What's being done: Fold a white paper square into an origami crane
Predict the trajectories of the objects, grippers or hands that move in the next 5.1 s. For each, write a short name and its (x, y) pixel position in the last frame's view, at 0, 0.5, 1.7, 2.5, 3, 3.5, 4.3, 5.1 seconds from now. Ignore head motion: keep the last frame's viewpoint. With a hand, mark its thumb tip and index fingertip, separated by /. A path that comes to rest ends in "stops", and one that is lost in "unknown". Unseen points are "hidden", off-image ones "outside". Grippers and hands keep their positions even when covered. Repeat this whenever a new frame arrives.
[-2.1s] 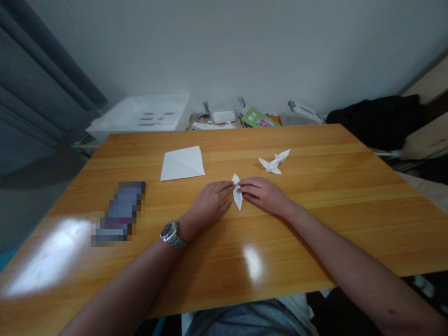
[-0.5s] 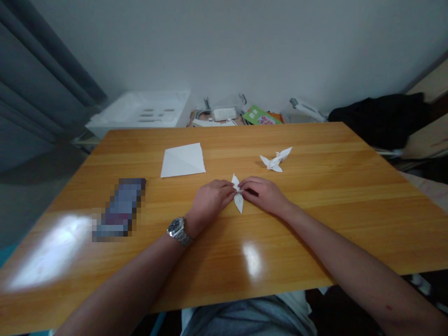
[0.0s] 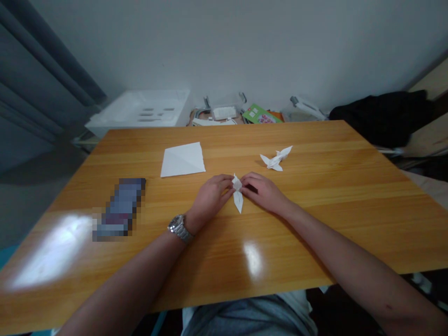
left hand: (235, 190)/(236, 188) (234, 189)/(231, 185) (238, 192)/(235, 186) (233, 191)/(233, 191) (239, 202)/(240, 187) (237, 203)/(240, 187) (237, 204)/(241, 190) (235, 198)/(237, 193)
right hand: (241, 189)/(240, 190) (240, 187)/(241, 185) (240, 192)/(235, 187) (240, 192)/(236, 189) (241, 193)/(236, 181) (240, 196)/(234, 180) (245, 194)/(240, 176) (245, 193)/(238, 190)

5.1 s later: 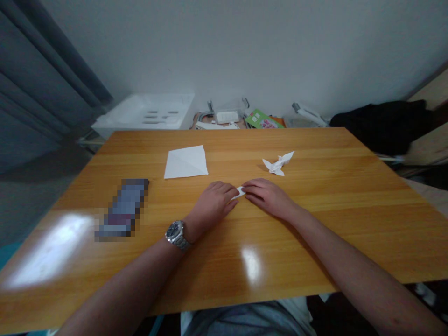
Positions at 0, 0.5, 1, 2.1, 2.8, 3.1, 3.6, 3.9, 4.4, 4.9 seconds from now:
left hand: (237, 202)/(239, 196) (236, 196)/(235, 198) (238, 200)/(243, 197) (235, 197)/(240, 191) (238, 201)/(242, 192) (239, 200)/(240, 194) (239, 198)/(240, 195) (236, 195)/(239, 193) (236, 194)/(235, 190) (235, 190)/(233, 189)

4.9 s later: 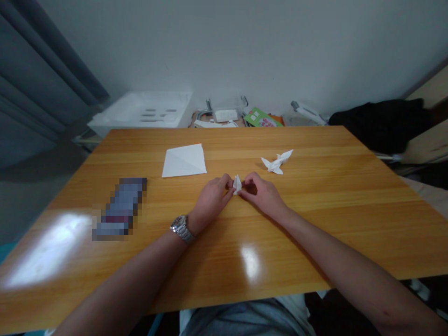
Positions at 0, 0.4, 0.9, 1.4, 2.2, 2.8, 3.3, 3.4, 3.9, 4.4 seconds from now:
left hand: (234, 189)/(231, 188) (233, 190)/(234, 187) (232, 189)/(233, 185) (230, 187)/(234, 187) (233, 194)/(236, 188) (235, 205)/(238, 191) (234, 207)/(238, 194) (234, 207)/(238, 193) (231, 204)/(238, 192) (230, 195)/(229, 188)
right hand: (240, 192)/(244, 186) (242, 192)/(239, 184) (243, 192)/(237, 184) (245, 190)/(239, 189) (245, 196)/(236, 188) (245, 200)/(236, 188) (250, 192)/(241, 180) (250, 192)/(241, 181) (244, 198)/(236, 187) (243, 199)/(236, 191)

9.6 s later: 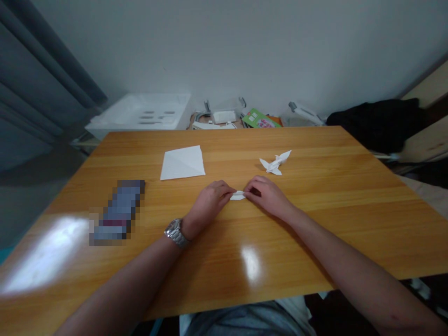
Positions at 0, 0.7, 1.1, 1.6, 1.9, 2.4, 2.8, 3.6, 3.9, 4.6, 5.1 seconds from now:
left hand: (233, 195)/(236, 195) (232, 193)/(234, 192) (234, 195)/(236, 195) (234, 194)/(235, 195) (239, 203)/(242, 197) (242, 210)/(243, 195) (242, 213)/(242, 196) (238, 210)/(239, 198) (239, 211)/(243, 199) (234, 193)/(233, 184) (233, 194)/(234, 187)
right hand: (245, 193)/(247, 195) (241, 196)/(239, 196) (243, 193)/(241, 195) (242, 193)/(240, 194) (244, 196)/(239, 197) (247, 201)/(238, 188) (247, 199)/(240, 182) (247, 199)/(241, 180) (246, 194)/(241, 181) (239, 196)/(238, 188) (238, 197)/(237, 186)

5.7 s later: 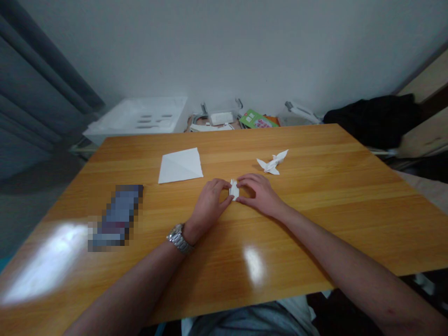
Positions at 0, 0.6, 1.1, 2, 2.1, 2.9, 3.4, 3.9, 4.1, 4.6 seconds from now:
left hand: (231, 195)/(232, 189) (232, 195)/(232, 191) (231, 195)/(230, 196) (231, 200)/(234, 198) (229, 202)/(233, 200) (227, 209)/(236, 198) (229, 208)/(234, 199) (232, 207)/(236, 195) (230, 203)/(231, 197) (228, 201)/(230, 195)
right hand: (236, 198)/(236, 187) (237, 196)/(239, 192) (238, 197)/(238, 194) (239, 200)/(237, 201) (241, 201)/(237, 202) (244, 203)/(235, 200) (244, 203)/(235, 200) (242, 207)/(232, 196) (241, 207)/(232, 196) (243, 200)/(236, 197)

